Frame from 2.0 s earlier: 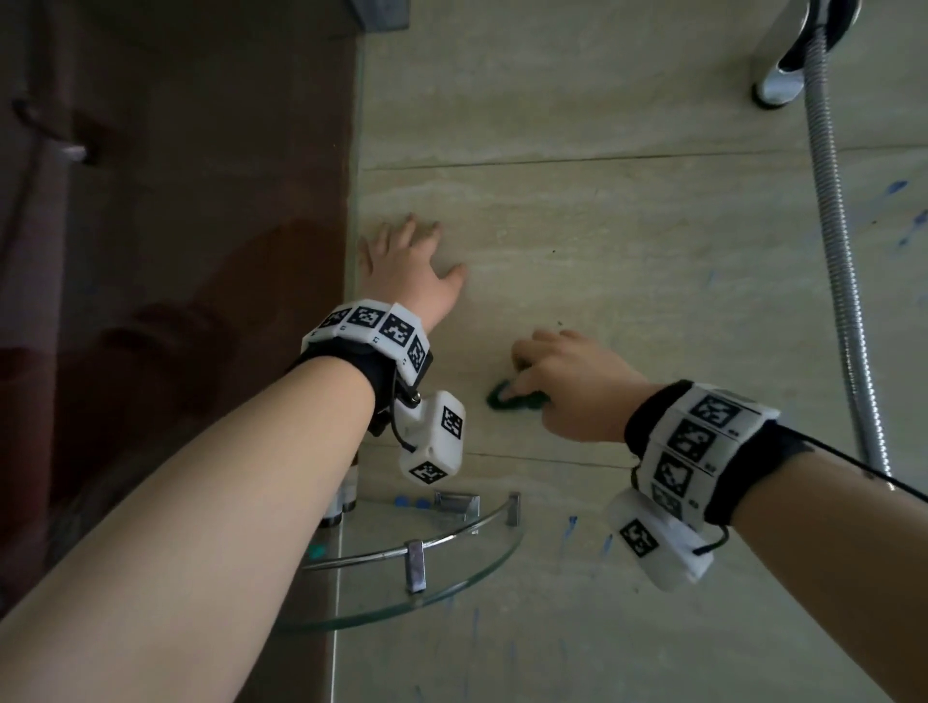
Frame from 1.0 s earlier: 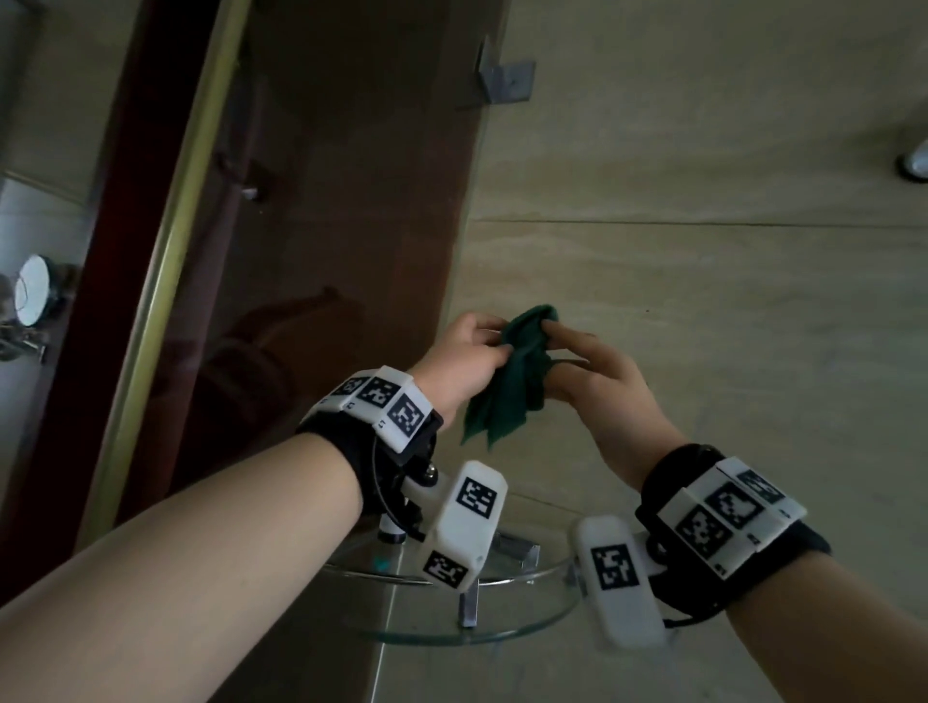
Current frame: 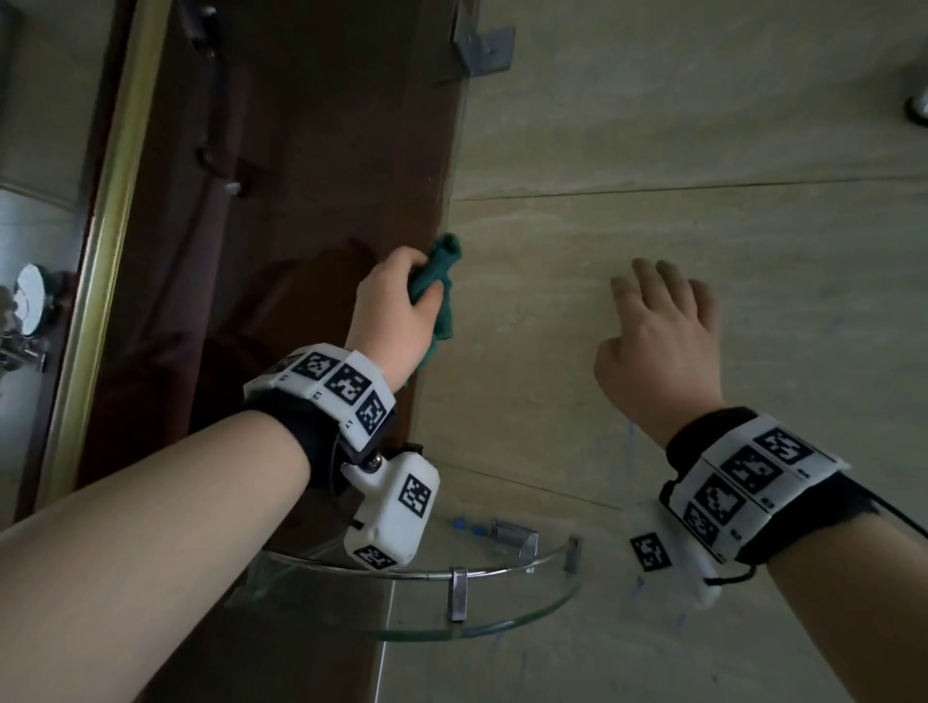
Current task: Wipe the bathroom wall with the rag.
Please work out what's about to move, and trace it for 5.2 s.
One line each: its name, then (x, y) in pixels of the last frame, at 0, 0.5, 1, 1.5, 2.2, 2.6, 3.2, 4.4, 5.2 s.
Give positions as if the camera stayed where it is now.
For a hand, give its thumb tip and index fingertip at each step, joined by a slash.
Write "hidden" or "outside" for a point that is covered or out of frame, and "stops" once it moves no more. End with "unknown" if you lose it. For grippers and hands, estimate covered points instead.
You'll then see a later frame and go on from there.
green rag: (436, 283) (464, 249) (585, 326) (502, 316) (451, 425) (546, 427) (631, 322) (757, 347) (641, 314)
left hand: (433, 275)/(430, 268) (462, 257)/(452, 248) (555, 350)/(568, 334) (489, 347)/(491, 330) (442, 376)/(437, 385) (559, 393)/(535, 391) (610, 289)/(622, 277) (598, 329)/(577, 255) (598, 331)/(577, 258)
right hand: (615, 336)/(621, 273) (616, 325)/(627, 261) (619, 328)/(622, 266) (623, 329)/(624, 266) (624, 330)/(627, 268) (625, 334)/(626, 268) (640, 289)/(626, 251) (774, 320)/(776, 307) (674, 317)/(652, 300)

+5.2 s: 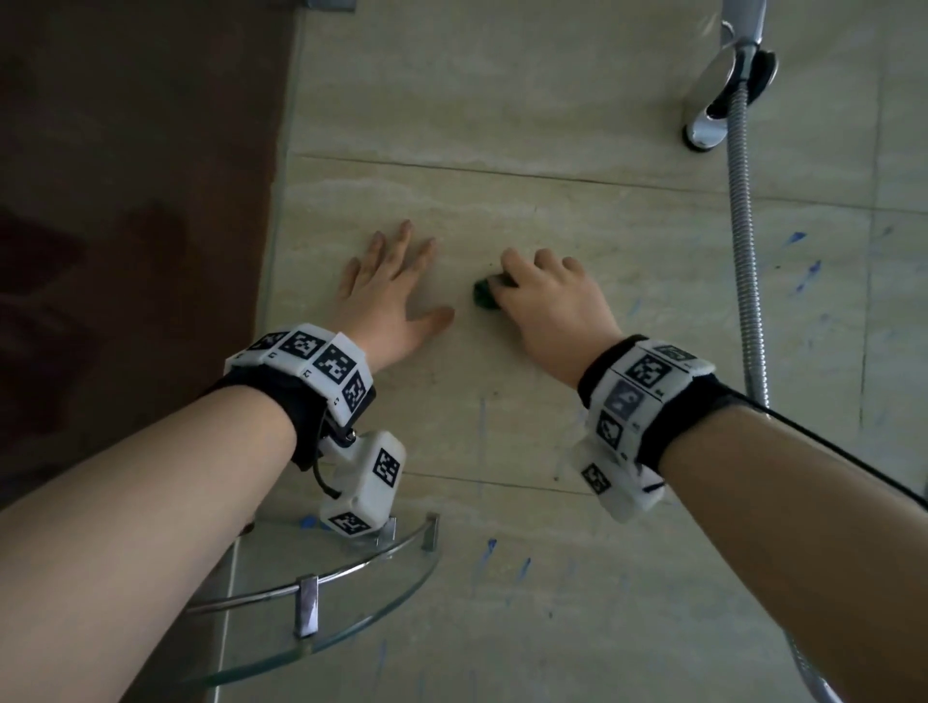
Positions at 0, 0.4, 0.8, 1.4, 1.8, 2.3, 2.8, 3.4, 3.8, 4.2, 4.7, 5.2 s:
green rag: (492, 293) (450, 297) (551, 300) (429, 207) (558, 174) (714, 252) (636, 294) (635, 306) (640, 271) (527, 358) (551, 354) (547, 323)
left hand: (452, 309)/(431, 234) (436, 298)/(431, 231) (464, 256)/(457, 207) (450, 290)/(399, 191) (455, 281)/(403, 194) (528, 265)/(509, 195) (538, 274)/(518, 208) (528, 283)/(512, 221) (524, 293)/(506, 230) (496, 292)/(494, 237) (476, 314)/(465, 252) (457, 321)/(445, 253)
right hand: (520, 296)/(501, 279) (473, 304)/(461, 297) (566, 312)/(549, 280) (442, 237)/(421, 196) (546, 228)/(548, 177) (714, 278)/(738, 220) (654, 349)/(632, 321) (637, 339)/(625, 324) (648, 310)/(631, 288) (561, 387)/(551, 403) (577, 392)/(560, 393) (563, 358)/(548, 356)

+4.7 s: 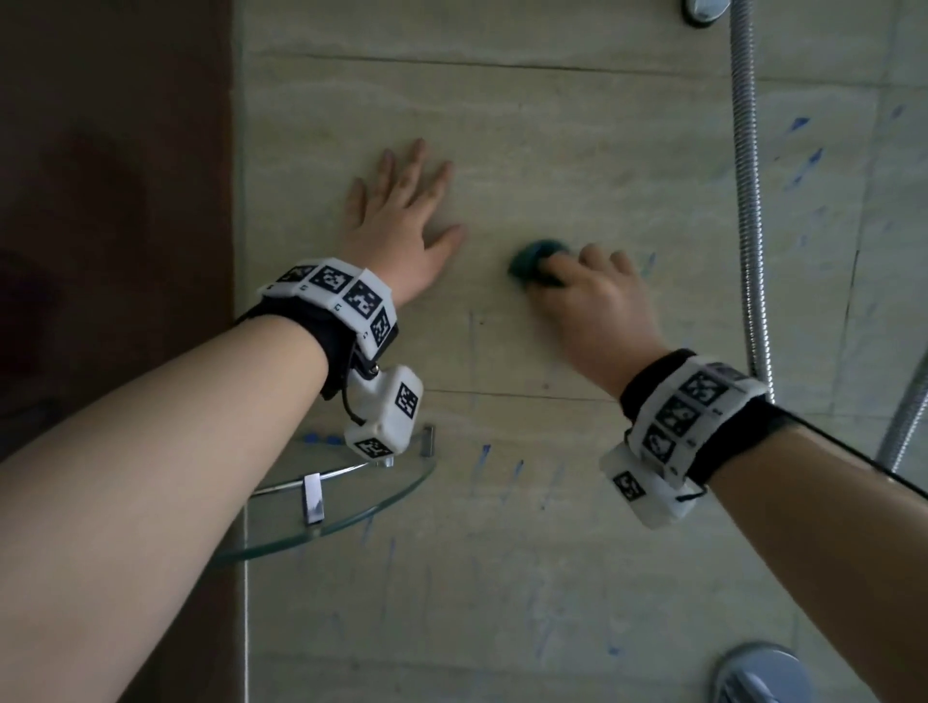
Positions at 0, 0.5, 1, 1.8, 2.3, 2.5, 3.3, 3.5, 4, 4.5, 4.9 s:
green rag: (538, 264) (534, 232) (454, 346) (475, 377) (469, 210) (406, 335) (608, 303) (659, 258) (624, 252) (600, 282) (569, 315)
left hand: (461, 226)/(446, 160) (441, 235)/(425, 162) (432, 247)/(426, 172) (432, 247)/(425, 176) (413, 235)/(398, 164) (399, 220)/(399, 161) (540, 227)/(514, 151) (544, 236)/(515, 161) (533, 270)/(506, 195) (526, 282)/(501, 213) (526, 292)/(502, 220)
right hand: (565, 300)/(549, 305) (550, 267)/(535, 267) (488, 363)/(482, 380) (510, 405)/(500, 416) (481, 260)/(459, 250) (443, 358)/(420, 369) (622, 355)/(591, 331) (673, 304)/(635, 278) (637, 304)/(601, 279) (609, 314)/(582, 313) (594, 340)/(560, 343)

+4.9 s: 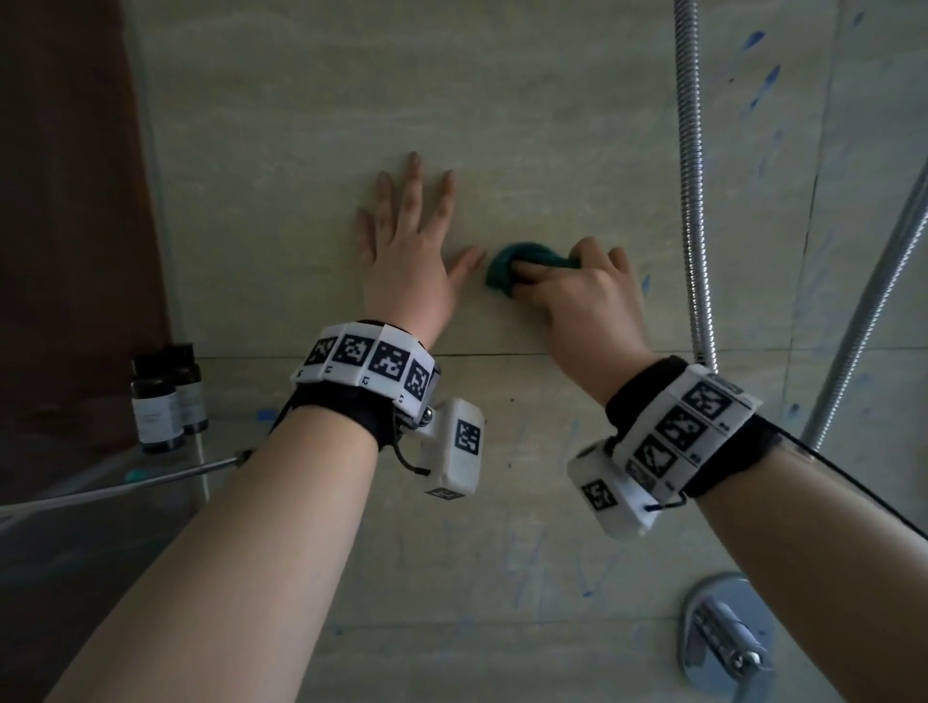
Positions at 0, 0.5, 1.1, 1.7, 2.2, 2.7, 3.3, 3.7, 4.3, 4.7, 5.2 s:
green rag: (522, 267) (530, 306) (534, 337) (580, 320) (514, 372) (581, 359) (670, 351) (639, 328) (585, 337) (592, 222) (627, 149)
left hand: (477, 245)/(444, 168) (480, 254)/(445, 172) (491, 275)/(459, 193) (492, 281)/(463, 202) (493, 285)/(462, 204) (527, 278)/(466, 197) (543, 288)/(468, 198) (546, 285)/(468, 189) (550, 290)/(474, 190) (523, 268)/(439, 147) (514, 252)/(448, 104)
right hand: (548, 291)/(515, 297) (567, 339)/(523, 305) (548, 385)/(515, 348) (585, 358)/(556, 317) (523, 417)/(493, 383) (596, 387)/(567, 348) (673, 365)/(642, 328) (650, 350)/(618, 311) (592, 359)/(554, 328) (599, 245)/(566, 203) (626, 183)/(602, 129)

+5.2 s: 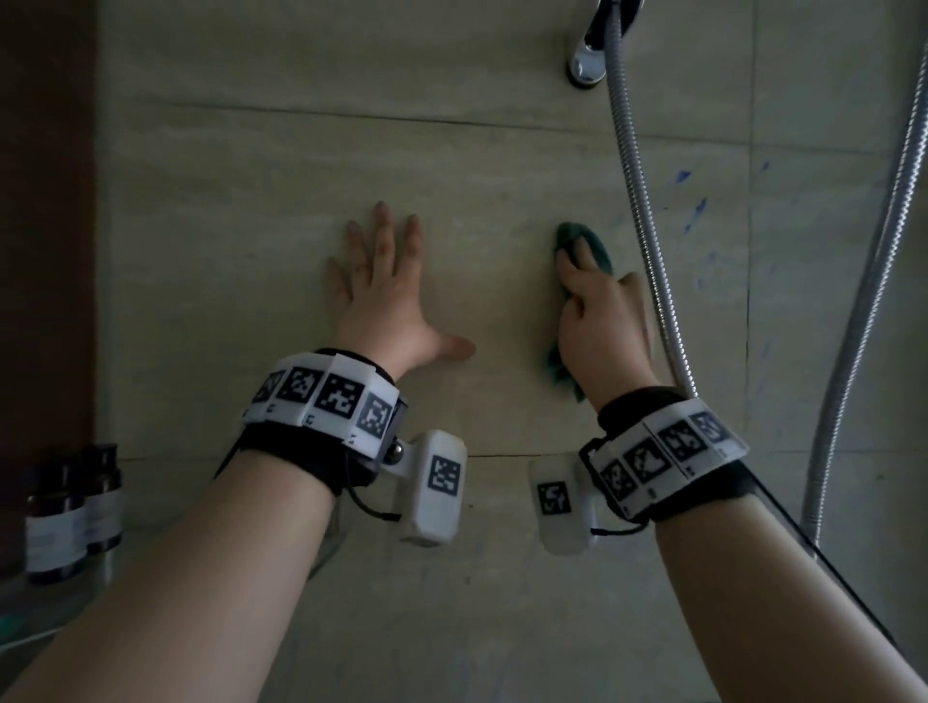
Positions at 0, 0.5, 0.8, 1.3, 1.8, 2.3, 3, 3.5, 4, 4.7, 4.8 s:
green rag: (579, 261) (568, 187) (562, 157) (548, 393) (724, 288) (751, 284) (723, 183) (713, 198) (671, 179) (693, 233) (677, 240)
left hand: (474, 351)/(411, 214) (477, 337)/(426, 189) (479, 333)/(426, 192) (456, 335)/(427, 219) (484, 353)/(463, 256) (606, 273)/(545, 180) (594, 249)/(544, 153) (595, 262)/(546, 156) (593, 261)/(546, 156) (596, 266)/(547, 173) (596, 269)/(548, 176)
right hand: (579, 291)/(555, 242) (573, 210)/(549, 163) (566, 189)/(536, 138) (546, 359)/(496, 342) (766, 281)/(725, 177) (784, 280)/(758, 206) (756, 186)/(735, 117) (737, 206)/(703, 153) (684, 180)/(657, 124) (717, 219)/(678, 199) (692, 225)/(654, 194)

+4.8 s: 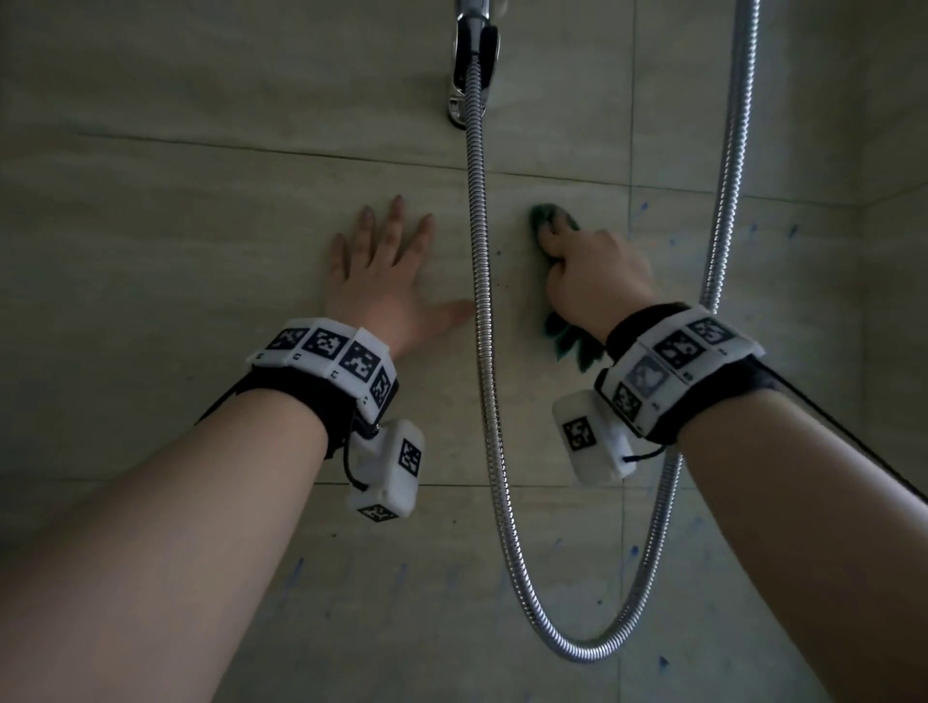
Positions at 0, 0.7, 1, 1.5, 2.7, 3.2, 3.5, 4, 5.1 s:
green rag: (557, 275) (515, 315) (532, 337) (600, 266) (567, 370) (562, 385) (580, 291) (540, 346) (592, 324)
left hand: (471, 301)/(429, 210) (464, 314)/(428, 210) (467, 337)/(427, 214) (470, 337)/(427, 213) (468, 338)/(424, 215) (471, 341)/(427, 222) (468, 340)/(428, 229) (463, 348)/(428, 231) (466, 352)/(431, 240)
right hand: (565, 261)/(537, 231) (509, 294)/(476, 302) (530, 315)/(493, 316) (618, 252)/(590, 222) (575, 348)/(547, 323) (570, 359)/(536, 334) (591, 264)/(580, 250) (539, 317)/(505, 310) (600, 309)/(577, 292)

